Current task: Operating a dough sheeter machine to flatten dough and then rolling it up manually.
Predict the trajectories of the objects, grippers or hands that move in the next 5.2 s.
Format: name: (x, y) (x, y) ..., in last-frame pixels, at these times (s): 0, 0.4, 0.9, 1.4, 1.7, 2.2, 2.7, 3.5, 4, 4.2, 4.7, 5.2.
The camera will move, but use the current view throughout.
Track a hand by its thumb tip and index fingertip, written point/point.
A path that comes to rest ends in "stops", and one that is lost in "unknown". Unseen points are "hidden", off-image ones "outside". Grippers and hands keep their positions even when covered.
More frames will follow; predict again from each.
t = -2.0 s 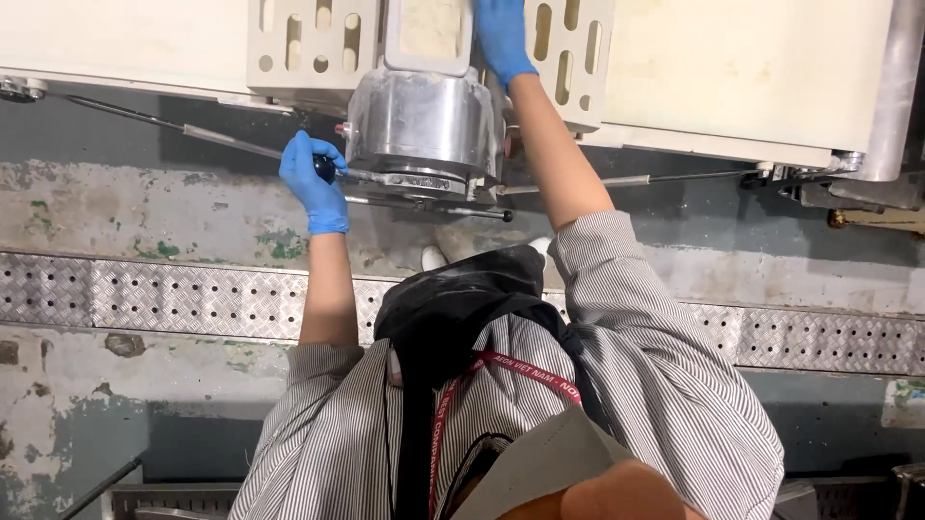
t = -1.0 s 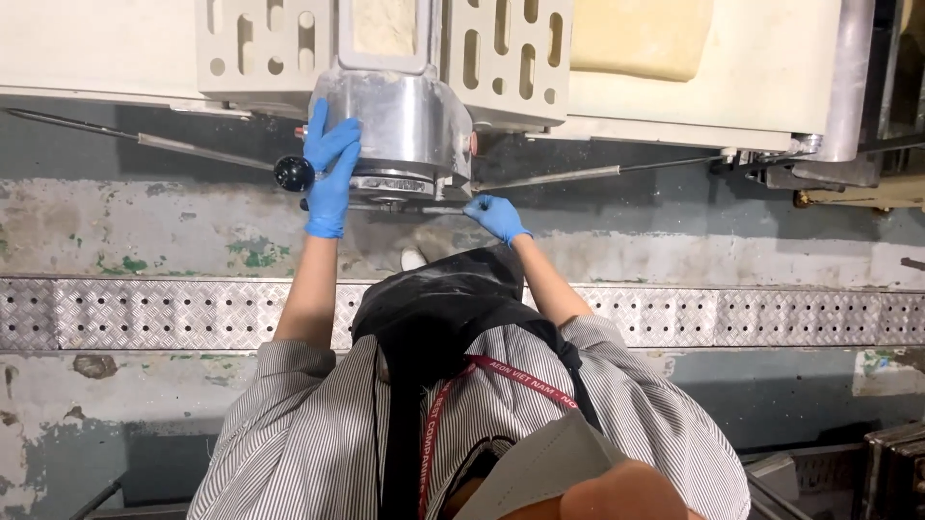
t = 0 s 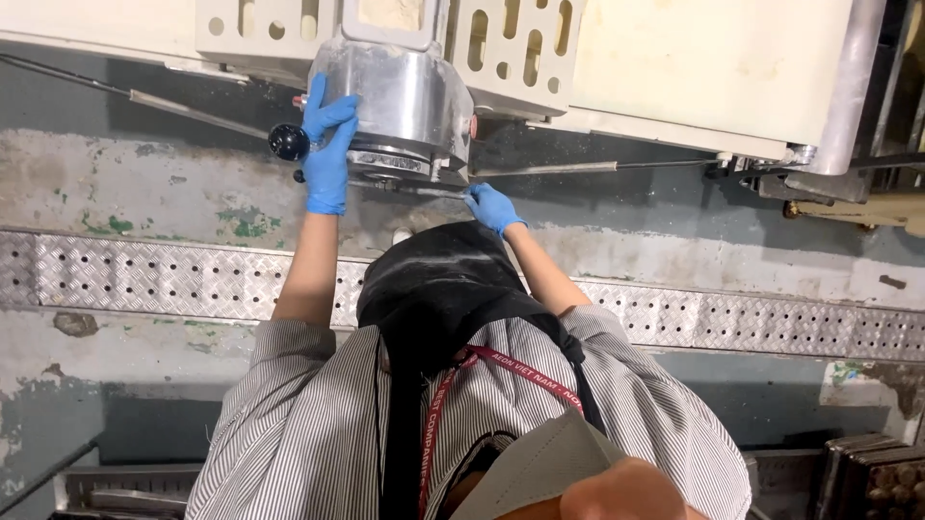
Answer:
thickness lever with large black ball knob: (288, 142) (267, 133) (261, 124) (262, 141) (262, 144) (261, 138) (263, 125) (280, 125) (281, 125) (281, 125) (283, 128) (303, 138)
left hand: (357, 123)/(353, 109) (335, 113)/(329, 106) (332, 104)/(326, 97) (327, 119)/(323, 112) (328, 124)/(325, 115) (340, 115)/(323, 102) (342, 105)/(323, 88) (358, 104)/(343, 93) (360, 104)/(339, 92) (359, 105)/(339, 93) (359, 108)/(340, 98) (363, 111)/(346, 97)
right hand: (465, 199)/(468, 193) (462, 204)/(460, 190) (466, 201)/(464, 183) (460, 215)/(456, 167) (461, 217)/(459, 168) (462, 217)/(458, 168) (459, 214)/(456, 169) (464, 191)/(467, 186) (463, 190)/(466, 184) (464, 190)/(467, 185) (465, 190)/(469, 186) (468, 214)/(463, 168)

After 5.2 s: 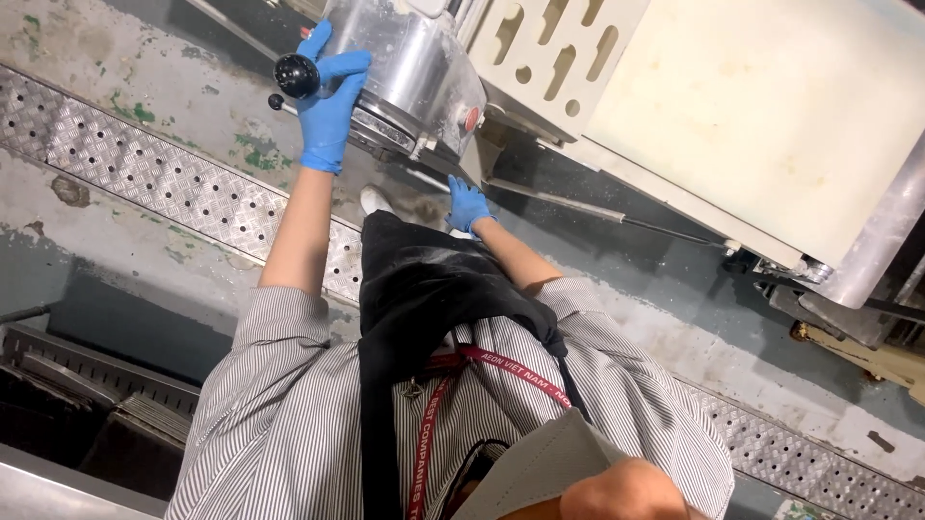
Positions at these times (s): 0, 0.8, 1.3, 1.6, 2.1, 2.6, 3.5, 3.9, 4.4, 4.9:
thickness lever with large black ball knob: (296, 75) (302, 73) (298, 72) (299, 71) (307, 72) (321, 90) (319, 87) (319, 87) (317, 88) (328, 97)
left hand: (363, 71)/(349, 51) (379, 78)/(365, 61) (375, 78)/(361, 62) (375, 77)/(361, 62) (376, 70)/(353, 37) (370, 77)/(382, 77) (394, 95)/(379, 78) (397, 98)/(379, 78) (394, 99)/(376, 79) (394, 101)/(384, 82)
right hand: (444, 217)/(452, 172) (445, 214)/(451, 174) (445, 214)/(450, 175) (444, 214)/(450, 174) (444, 206)/(453, 187) (443, 201)/(455, 198) (442, 200)/(455, 196) (442, 200)/(455, 197) (441, 200)/(455, 197) (444, 217)/(449, 172)

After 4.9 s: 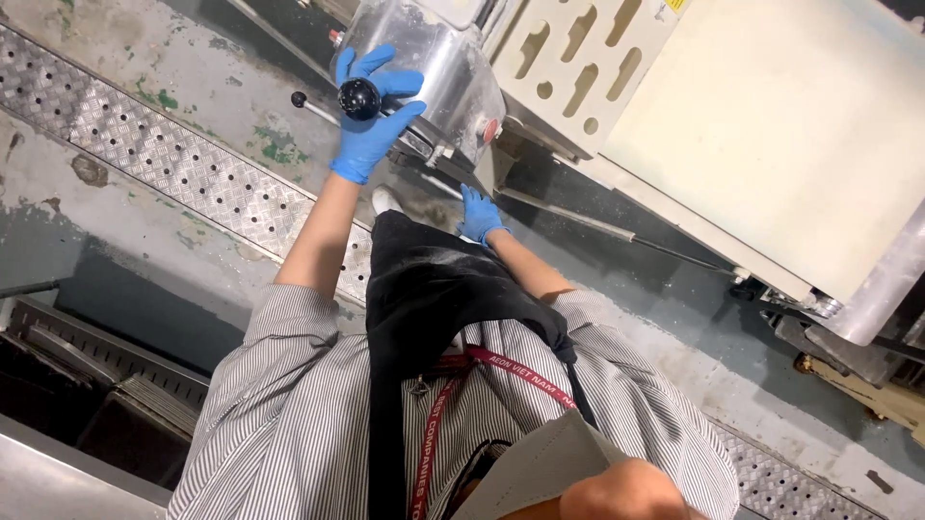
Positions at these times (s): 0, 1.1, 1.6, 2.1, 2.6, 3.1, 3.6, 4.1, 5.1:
thickness lever with large black ball knob: (358, 98) (366, 94) (366, 94) (369, 93) (381, 105) (380, 110) (377, 108) (376, 109) (384, 112)
metal control bar with small black end knobs: (390, 156) (393, 155) (394, 156) (393, 156) (405, 167) (404, 168) (402, 169) (404, 171) (393, 157)
left hand: (422, 108)/(414, 89) (431, 106)/(423, 85) (431, 109)/(424, 86) (432, 106)/(424, 81) (431, 108)/(439, 97) (434, 117)/(434, 97) (431, 117)/(432, 99) (430, 117)/(430, 101) (434, 110)/(437, 105)
right hand: (456, 226)/(465, 182) (458, 225)/(468, 184) (457, 225)/(467, 185) (454, 221)/(466, 194) (457, 211)/(467, 199) (456, 214)/(466, 202) (456, 216)/(466, 201) (456, 216)/(466, 201) (456, 228)/(466, 182)

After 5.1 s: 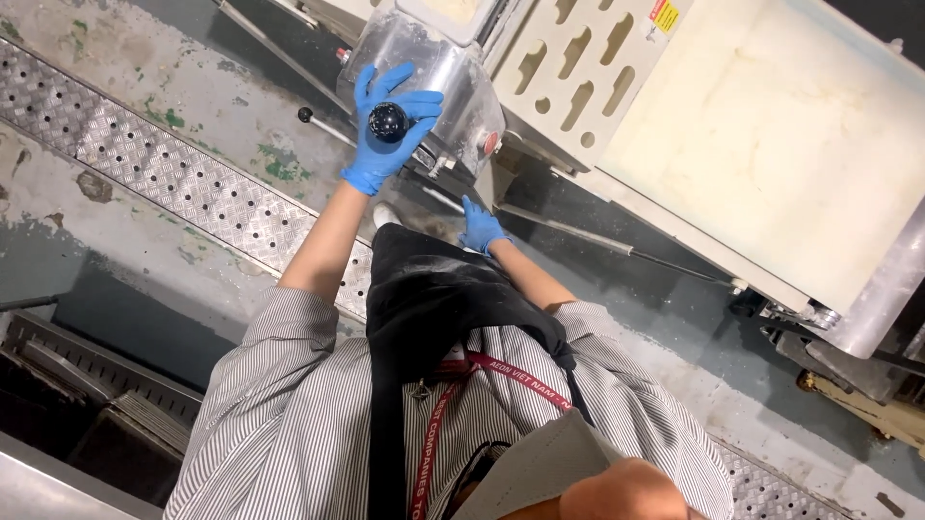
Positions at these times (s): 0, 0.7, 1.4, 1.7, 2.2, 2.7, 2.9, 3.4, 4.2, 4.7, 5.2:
thickness lever with large black ball knob: (387, 123) (390, 123) (390, 121) (389, 121) (390, 122) (402, 124) (412, 131) stops
left hand: (436, 121)/(438, 116) (439, 120)/(442, 115) (440, 120)/(443, 114) (441, 125)/(441, 114) (443, 126)/(442, 111) (447, 126)/(453, 118) (444, 126)/(457, 117) (437, 147)/(451, 145) (444, 139)/(456, 143) stops
right hand: (456, 238)/(466, 193) (457, 238)/(467, 194) (458, 237)/(469, 194) (459, 236)/(468, 193) (459, 236)/(468, 194) (459, 218)/(470, 210) stops

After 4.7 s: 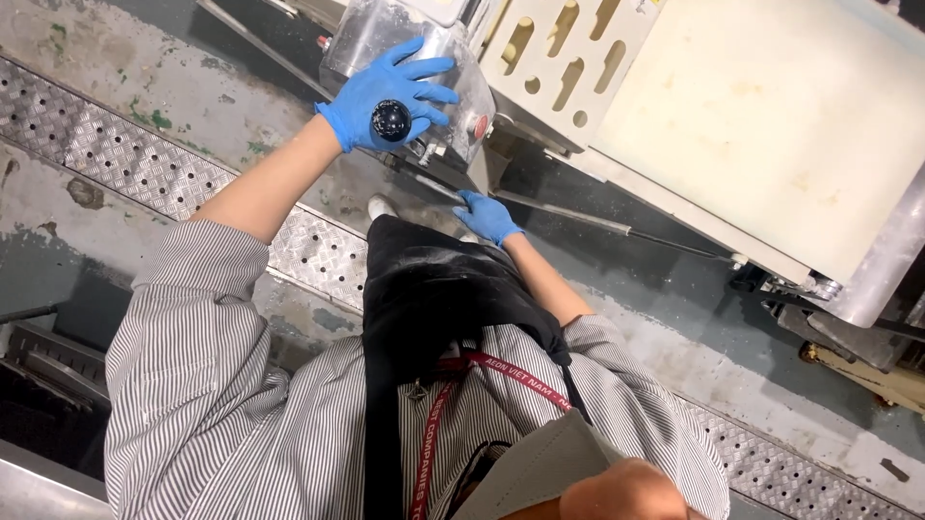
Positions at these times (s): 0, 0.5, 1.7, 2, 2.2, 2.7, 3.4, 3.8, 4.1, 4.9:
thickness lever with large black ball knob: (390, 120) (387, 121) (400, 141) (399, 143) (398, 142) (394, 142) (397, 138) (402, 137) stops
left hand: (424, 121)/(438, 127) (419, 119)/(432, 126) (435, 153)/(438, 145) (436, 153)/(440, 146) (436, 152)/(439, 146) (433, 143)/(435, 142) (436, 138)/(435, 141) (439, 138)/(439, 140) (438, 139)/(435, 142) (434, 142)/(431, 141)

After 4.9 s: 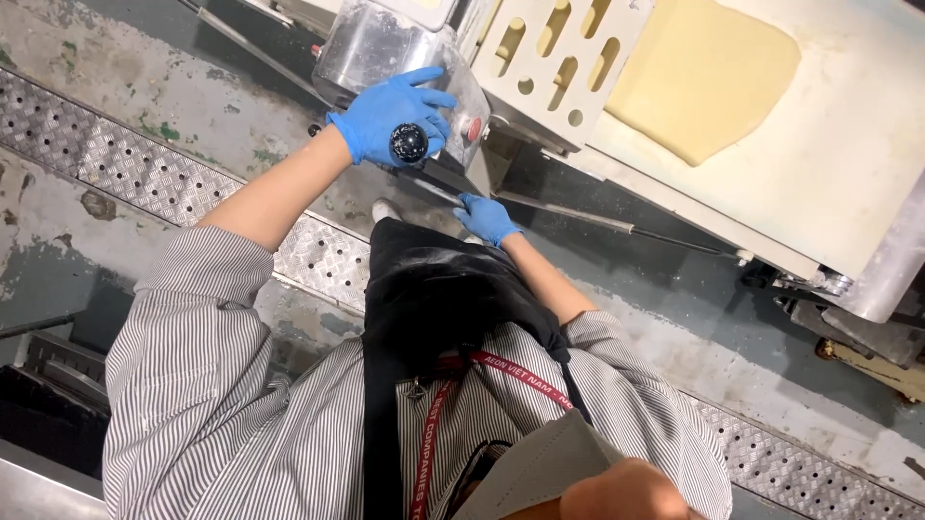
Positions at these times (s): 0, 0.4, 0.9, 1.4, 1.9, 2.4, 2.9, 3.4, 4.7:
right hand: (455, 211)/(460, 197) (453, 211)/(458, 197) (453, 211)/(457, 197) (453, 210)/(458, 194) (453, 211)/(457, 194) (458, 232)/(462, 186) (456, 228)/(459, 185) stops

